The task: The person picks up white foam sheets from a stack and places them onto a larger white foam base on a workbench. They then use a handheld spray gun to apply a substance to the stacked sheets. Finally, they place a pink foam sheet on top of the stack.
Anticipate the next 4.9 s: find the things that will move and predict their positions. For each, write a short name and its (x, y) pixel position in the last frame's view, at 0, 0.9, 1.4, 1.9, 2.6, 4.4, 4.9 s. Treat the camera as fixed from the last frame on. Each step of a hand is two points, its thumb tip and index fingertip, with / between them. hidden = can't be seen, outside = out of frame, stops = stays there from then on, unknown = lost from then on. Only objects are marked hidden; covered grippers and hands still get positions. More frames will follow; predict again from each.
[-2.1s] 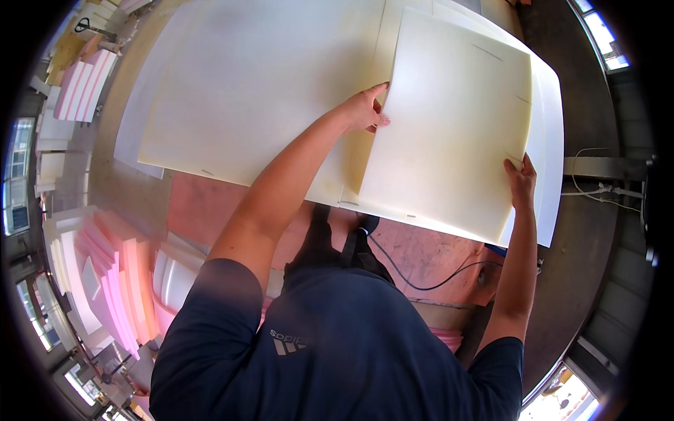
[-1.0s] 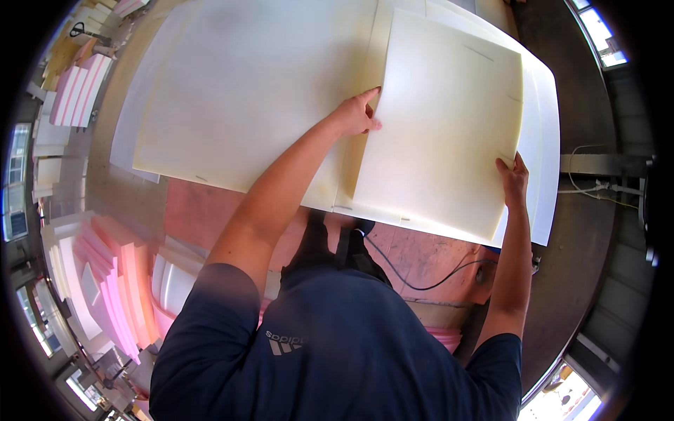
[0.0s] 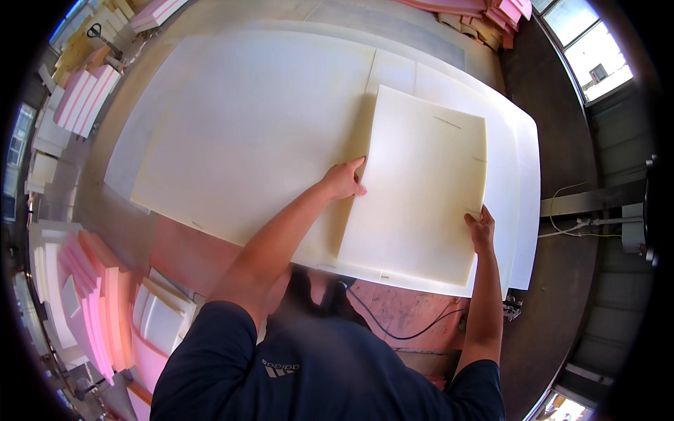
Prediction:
wide white foam sheet: (417, 184) (416, 186) (423, 195) (423, 198) (422, 193) (407, 189) (407, 189)
left hand: (363, 193)/(360, 159) (365, 194)/(359, 158) (378, 209)/(382, 180) (385, 237)/(394, 208) (398, 242)/(408, 214) (395, 225)/(391, 192) (269, 292)/(260, 271)
right hand: (468, 215)/(471, 202) (468, 216)/(472, 201) (465, 215)/(471, 205) (459, 245)/(467, 236) (452, 248)/(463, 247) (435, 147)/(453, 140) (418, 182)/(426, 171)

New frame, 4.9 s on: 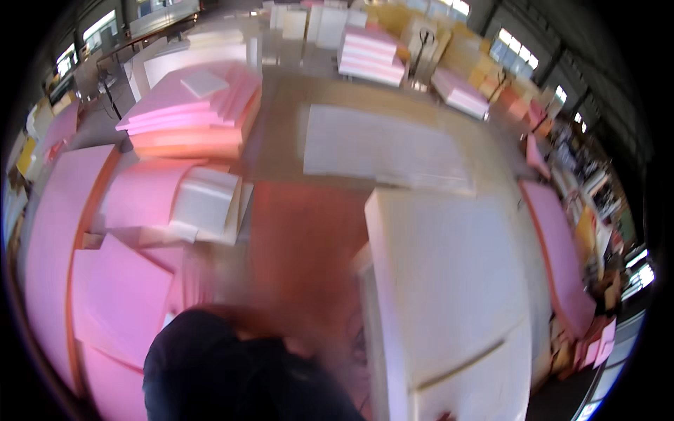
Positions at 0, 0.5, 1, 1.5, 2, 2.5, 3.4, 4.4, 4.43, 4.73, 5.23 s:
narrow white foam sheet: (204, 83) (204, 83) (204, 83) (204, 83) (204, 83) (201, 78) (176, 159) outside outside outside outside
left hand: (348, 350)/(358, 334) (291, 257)/(290, 247) (272, 72)/(291, 76) (248, 21)/(251, 20) (227, 102)/(224, 104) (227, 93)/(227, 95) (227, 167)/(209, 176) outside outside outside outside
right hand: (450, 399)/(459, 399) (456, 253)/(466, 256) (373, 145)/(375, 144) (297, 115)/(299, 114) (250, 97)/(250, 100) (219, 99)/(220, 103) (169, 138)/(156, 143) outside outside outside unknown

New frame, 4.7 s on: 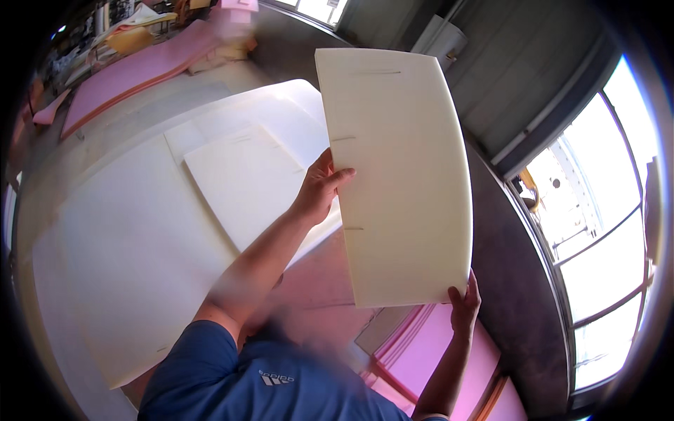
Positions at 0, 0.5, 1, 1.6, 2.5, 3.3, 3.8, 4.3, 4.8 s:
narrow white foam sheet: (400, 174) (366, 116) (362, 121) (348, 136) (334, 148) (340, 141) stops
left hand: (352, 170)/(354, 146) (325, 114)/(318, 101) (309, 114)/(300, 106) (299, 138)/(289, 133) unknown
right hand: (451, 285)/(466, 266) (425, 189)/(426, 176) (394, 169)/(390, 159) (383, 184)/(379, 174) (380, 186)/(376, 177) stops

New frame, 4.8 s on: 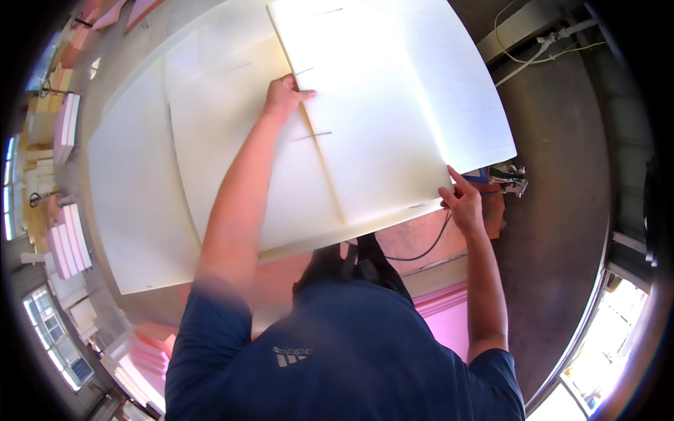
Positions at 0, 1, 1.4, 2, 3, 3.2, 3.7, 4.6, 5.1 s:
left hand: (315, 94)/(313, 81) (315, 98)/(310, 82) (298, 98)/(295, 87) (300, 97)/(299, 81) (310, 100)/(310, 83) (311, 99)/(308, 78) (330, 107)/(294, 94) (347, 101)/(307, 83) (335, 73)/(299, 59)
right hand: (441, 190)/(447, 168) (444, 194)/(450, 171) (444, 184)/(447, 169) (438, 182)/(443, 172) (424, 98)/(441, 77) (393, 26)/(407, 17) (398, 27)/(394, 20) (389, 37)/(389, 27) (391, 40)/(390, 28)

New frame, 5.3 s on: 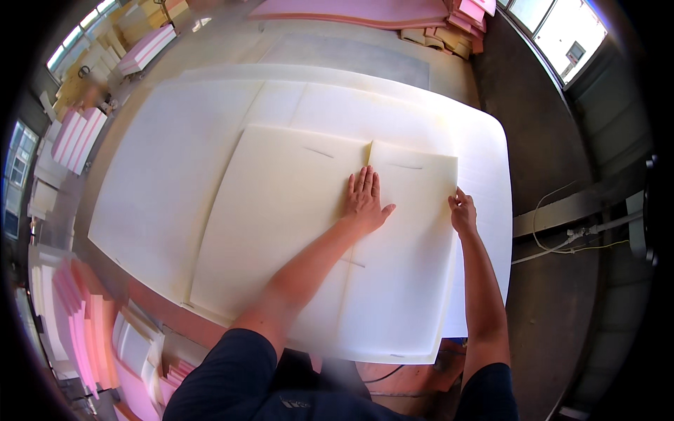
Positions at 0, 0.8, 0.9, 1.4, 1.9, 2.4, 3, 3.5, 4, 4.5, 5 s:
right hand: (451, 197)/(454, 186) (449, 198)/(451, 190) (446, 196)/(450, 187) (473, 244)/(478, 238) (424, 318)/(446, 296) (355, 324)/(369, 296) (347, 336)/(347, 335) (344, 336)/(343, 334) (324, 254)/(355, 224) (355, 154)/(383, 140) (354, 150)/(378, 139)

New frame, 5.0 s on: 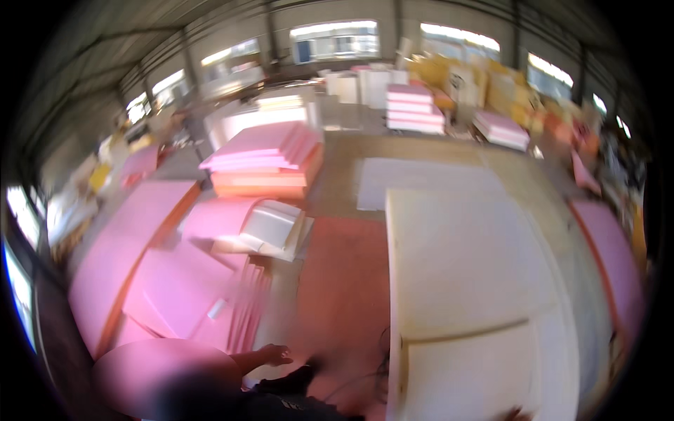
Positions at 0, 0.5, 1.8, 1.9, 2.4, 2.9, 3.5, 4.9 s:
wide white foam sheet: hidden (278, 97) (278, 97) (278, 97) (278, 97) (278, 97) (278, 97) (255, 115)
left hand: (290, 361)/(286, 352) (240, 345)/(231, 347) (270, 241)/(264, 246) (271, 230)/(264, 235) (313, 174)/(311, 176) (291, 145)/(287, 148) (278, 114)/(274, 119) (273, 125)/(270, 129)
right hand: (527, 394)/(537, 402) (479, 364)/(491, 376) (320, 176)/(321, 177) (329, 166)/(331, 167) (336, 149)/(338, 151) (338, 123)/(339, 124) (320, 107)/(320, 109) (282, 96)/(280, 95)

